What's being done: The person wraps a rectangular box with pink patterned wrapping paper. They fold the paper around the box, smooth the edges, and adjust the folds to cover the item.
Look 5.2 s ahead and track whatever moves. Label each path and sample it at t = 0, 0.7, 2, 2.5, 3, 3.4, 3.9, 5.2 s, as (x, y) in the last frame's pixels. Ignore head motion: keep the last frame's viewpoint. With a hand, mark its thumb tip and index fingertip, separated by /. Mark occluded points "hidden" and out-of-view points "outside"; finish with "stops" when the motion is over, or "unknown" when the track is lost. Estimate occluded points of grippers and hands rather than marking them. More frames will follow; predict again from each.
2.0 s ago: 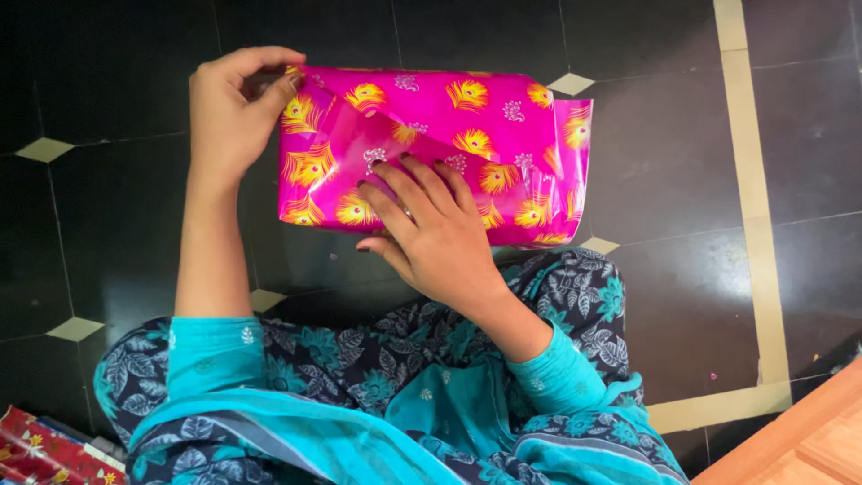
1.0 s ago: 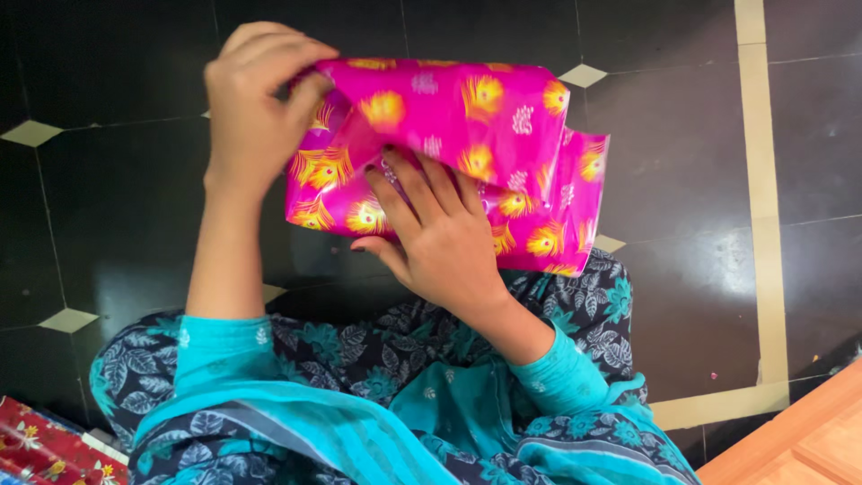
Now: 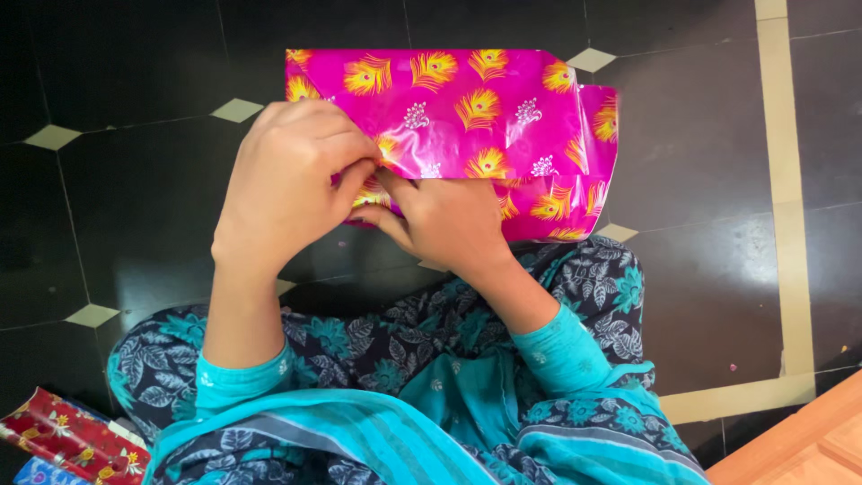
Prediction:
pink patterned wrapping paper: (451, 137) (447, 139) (448, 152) (448, 150) (450, 157) (444, 160) (442, 179) (425, 177)
green and white rectangular box: hidden hidden hidden hidden hidden hidden (474, 126) (408, 186)
left hand: (368, 166)/(363, 156) (316, 128)/(320, 99) (347, 141)/(346, 98) (342, 120)/(318, 44) (344, 124)/(337, 58) (354, 120)/(333, 91) (380, 144)/(361, 45) (310, 197)/(234, 142)
right hand: (356, 213)/(380, 170) (371, 205)/(401, 120) (394, 245)/(414, 132) (416, 217)/(413, 176) (375, 232)/(370, 178) (374, 267)/(365, 262) (551, 192)/(569, 145) (480, 197)/(495, 146)

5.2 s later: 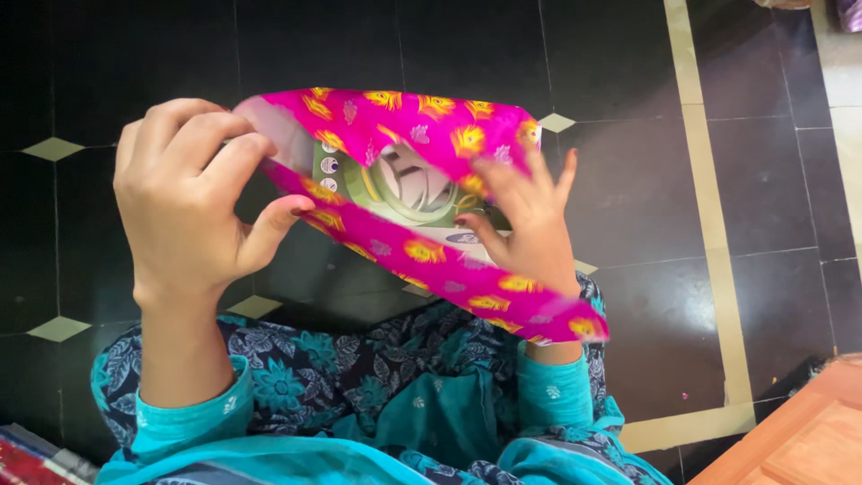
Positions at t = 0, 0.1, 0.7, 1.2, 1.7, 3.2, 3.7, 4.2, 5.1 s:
pink patterned wrapping paper: (420, 189) (416, 182) (414, 184) (406, 172) (397, 169) (402, 173) (401, 186) (371, 198) (408, 202)
green and white rectangular box: (404, 195) (405, 213) stops
left hand: (321, 194)/(257, 143) (315, 197)/(248, 149) (267, 165)/(207, 153) (217, 142)/(190, 151) (314, 166)/(203, 106) (280, 153)/(264, 129) (280, 176)/(275, 122) (284, 168)/(297, 140) (352, 210)/(340, 167)
right hand: (465, 213)/(480, 168) (467, 210)/(472, 190) (637, 247)/(517, 223) (526, 201)/(528, 187) (522, 179)/(548, 140) (544, 177)/(584, 133) (505, 223)/(503, 220) (407, 183)/(385, 128) (421, 354)/(460, 250)

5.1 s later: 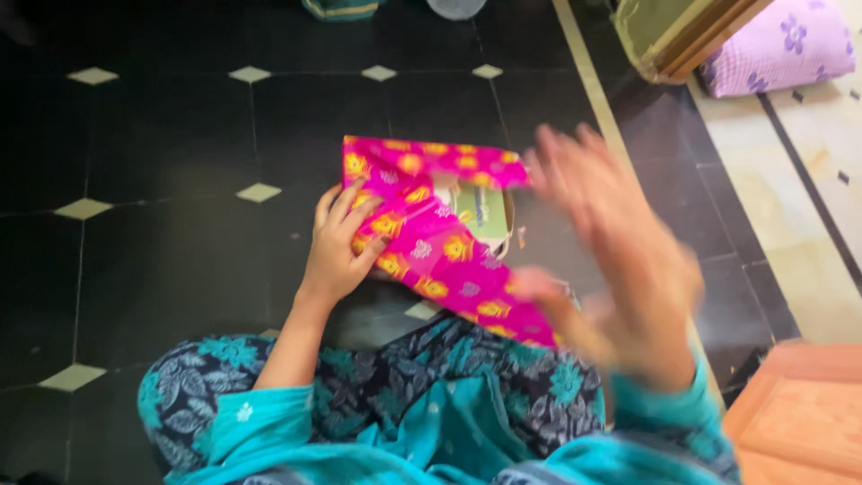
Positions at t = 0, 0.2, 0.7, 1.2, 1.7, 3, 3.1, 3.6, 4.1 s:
pink patterned wrapping paper: (431, 229) (430, 225) (441, 208) (432, 203) (421, 208) (419, 175) (416, 183) (420, 178) (425, 186)
left hand: (385, 238)/(375, 203) (384, 236)/(374, 205) (377, 222)/(369, 197) (357, 205)/(354, 191) (364, 208)/(357, 201) (337, 191)/(337, 188) (341, 193)/(337, 185) (375, 226)/(368, 204) (379, 227)/(365, 196)
right hand: (517, 277)/(560, 187) (585, 409)/(576, 383) (401, 260)/(409, 217) (429, 227)/(438, 188) (455, 207)/(457, 190) (399, 253)/(406, 217) (405, 247)/(411, 208) (419, 237)/(419, 209) (388, 260)/(399, 214)

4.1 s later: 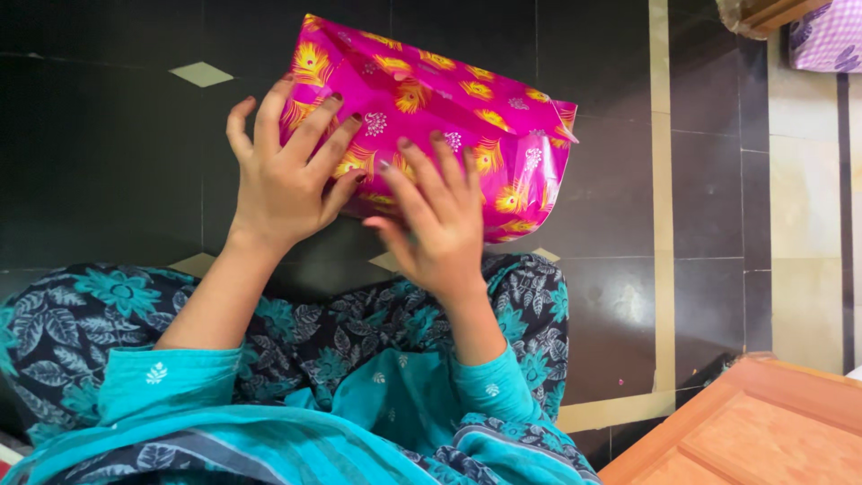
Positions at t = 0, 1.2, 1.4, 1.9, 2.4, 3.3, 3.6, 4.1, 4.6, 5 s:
left hand: (362, 168)/(350, 124) (355, 166)/(355, 120) (360, 158)/(359, 114) (356, 122)/(372, 49) (358, 123)/(368, 64) (357, 143)/(370, 124) (362, 150)/(365, 136) (295, 102)/(319, 70) (328, 120)/(328, 55) (322, 116)/(326, 56)
right hand: (366, 217)/(389, 163) (500, 169)/(524, 152) (538, 152)/(551, 165) (451, 174)/(466, 135) (431, 178)/(457, 133) (390, 208)/(408, 160) (431, 192)/(446, 180) (370, 185)/(379, 146) stops

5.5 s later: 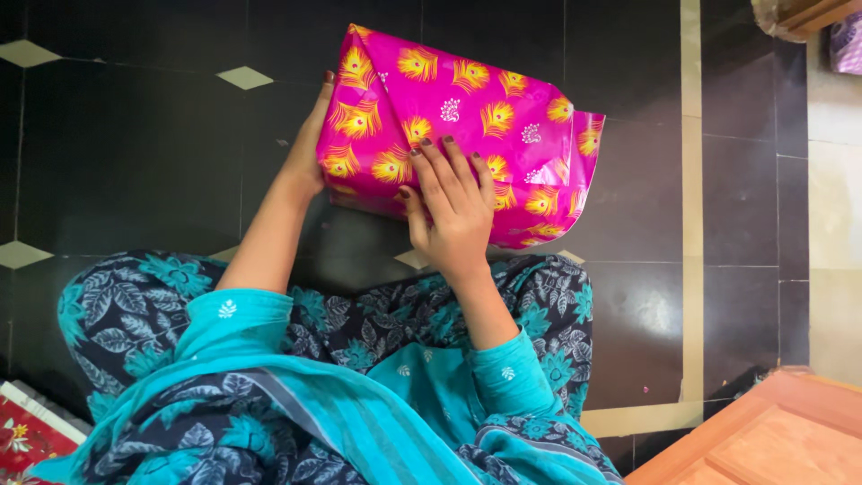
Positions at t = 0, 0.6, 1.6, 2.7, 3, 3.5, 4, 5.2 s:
pink patterned wrapping paper: (455, 137) (457, 150) (447, 158) (442, 154) (445, 169) (430, 178) (431, 169) (442, 170)
green and white rectangular box: hidden hidden (481, 192) (541, 231) (508, 233) (482, 218) (485, 234) (485, 234)
left hand: (324, 80)/(360, 88) (308, 65)/(356, 56) (375, 102)/(389, 87) (412, 127)/(430, 110) (416, 118)/(439, 101) (421, 120)/(423, 117) (420, 123)/(419, 119) (372, 112)/(385, 75)
right hand: (407, 185)/(416, 152) (611, 177)/(585, 165) (568, 169)/(537, 172) (558, 164)/(545, 147) (484, 171)/(514, 120) (506, 132)/(508, 72) (448, 106)/(433, 79) (447, 163)/(422, 140)

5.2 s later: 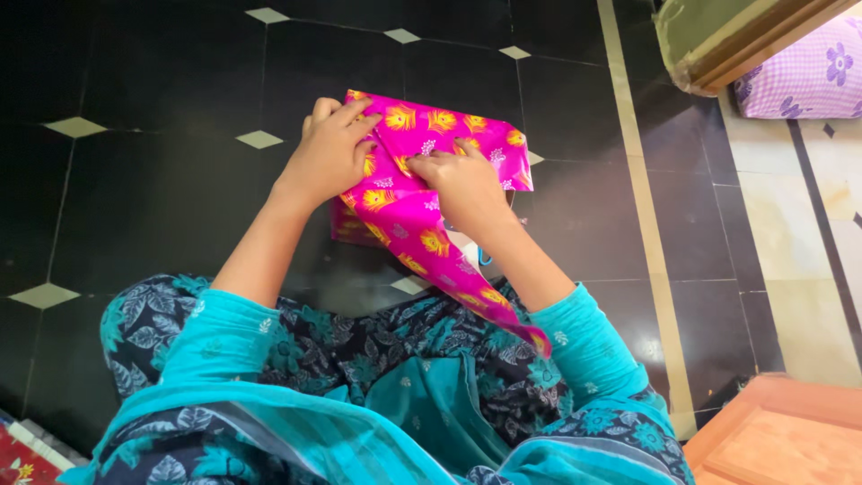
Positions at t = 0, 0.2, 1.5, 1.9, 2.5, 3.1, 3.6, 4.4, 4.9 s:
pink patterned wrapping paper: (428, 189) (430, 183) (439, 176) (439, 180) (455, 185) (451, 176) (450, 164) (445, 161) (439, 159)
left hand: (367, 146)/(377, 117) (371, 143)/(380, 120) (360, 219)/(387, 143) (387, 162)/(386, 121) (376, 122)/(374, 102) (425, 173)/(403, 81) (391, 144)/(387, 76) (389, 130)/(379, 125) (384, 121)/(372, 111)
right hand: (431, 182)/(410, 164) (485, 199)/(472, 161) (569, 322)/(582, 307) (532, 346)/(531, 314) (563, 225)/(562, 221) (551, 208)/(554, 204) (480, 239)/(486, 233) (414, 244)/(409, 221) (457, 233)/(452, 218)

